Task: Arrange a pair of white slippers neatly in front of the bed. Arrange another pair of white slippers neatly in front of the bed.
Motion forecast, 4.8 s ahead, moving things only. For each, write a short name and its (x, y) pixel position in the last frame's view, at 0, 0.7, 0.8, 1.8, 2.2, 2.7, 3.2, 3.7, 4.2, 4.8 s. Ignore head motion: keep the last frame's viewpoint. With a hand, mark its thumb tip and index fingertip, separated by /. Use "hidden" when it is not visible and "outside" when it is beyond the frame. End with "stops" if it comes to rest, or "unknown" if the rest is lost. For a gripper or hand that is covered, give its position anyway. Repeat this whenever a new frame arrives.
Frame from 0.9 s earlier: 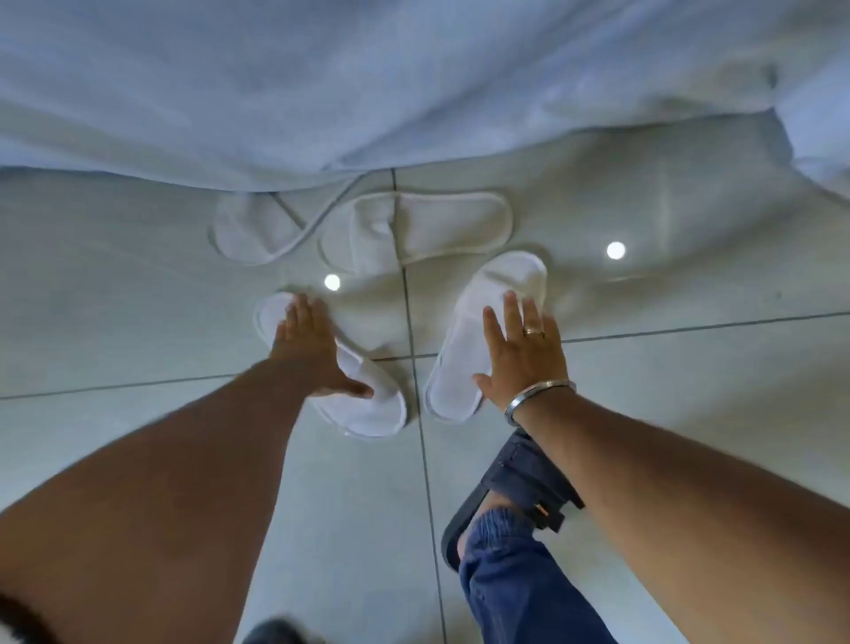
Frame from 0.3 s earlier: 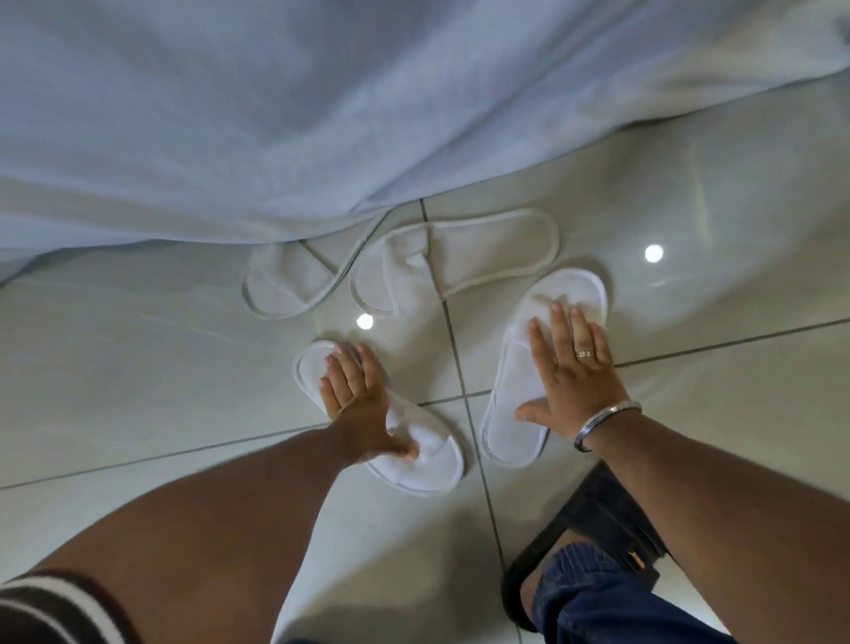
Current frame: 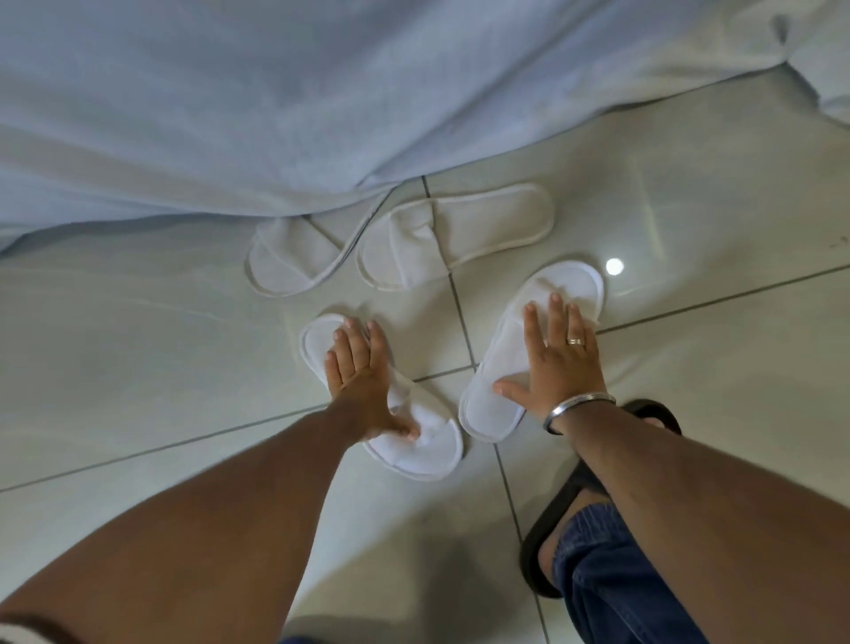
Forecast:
white slipper: (381, 397) (235, 414) (231, 415) (146, 366) (131, 361) (122, 348) (122, 348) hidden hidden hidden
white slipper: (527, 349) (339, 372) (323, 378) (212, 346) (199, 338) (211, 334) (211, 334) (211, 334) (211, 334) hidden
white slipper: (316, 242) (316, 242) (316, 242) (316, 242) (316, 242) (316, 242) (318, 228) (499, 220) (543, 250) (542, 254)
white slipper: (456, 234) (456, 234) (456, 234) (456, 234) (456, 234) (456, 234) (488, 229) (622, 233) (618, 223) (631, 221)
left hand: (416, 436)/(363, 323) (262, 469)/(222, 364) (254, 472)/(221, 363) (153, 444)/(124, 337) (144, 439)/(112, 333) (134, 428)/(130, 331) (317, 240)/(311, 213) (497, 271)/(509, 237) (508, 307)/(529, 282) (614, 227)/(630, 209)
right hand: (496, 390)/(533, 309) (396, 439)/(372, 379) (377, 449)/(352, 383) (250, 420)/(198, 332) (239, 411)/(184, 323) (235, 379)/(223, 299) (457, 264)/(491, 231) (626, 286)/(633, 231) (627, 275)/(629, 222) (535, 382)/(551, 318)

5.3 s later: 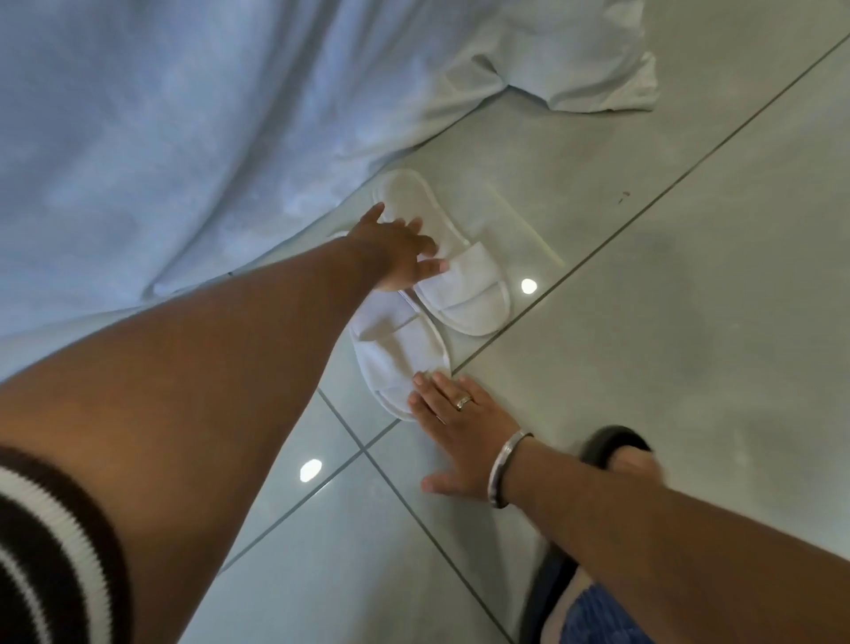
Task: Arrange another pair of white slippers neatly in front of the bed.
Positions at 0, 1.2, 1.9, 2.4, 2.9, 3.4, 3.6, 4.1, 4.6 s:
white slipper: (389, 335) (416, 289) (439, 242) (434, 239) (435, 239) (437, 247) (431, 249) (362, 291) hidden
white slipper: (444, 252) (474, 242) (506, 201) (508, 209) (489, 202) (490, 219) (486, 220) (367, 246) hidden
left hand: (444, 263)/(436, 247) (454, 350)/(400, 283) (473, 301)/(424, 235) (467, 302)/(421, 234) (473, 312)/(421, 236) (473, 320)/(422, 244) (468, 324)/(413, 242) (28, 610)/outside outside
right hand: (426, 479)/(422, 393) (509, 342)/(510, 290) (536, 317)/(532, 274) (547, 336)/(535, 284) (514, 267)/(516, 220) (536, 290)/(523, 259) (534, 293)/(524, 252) (205, 548)/(155, 493) outside/(45, 595)

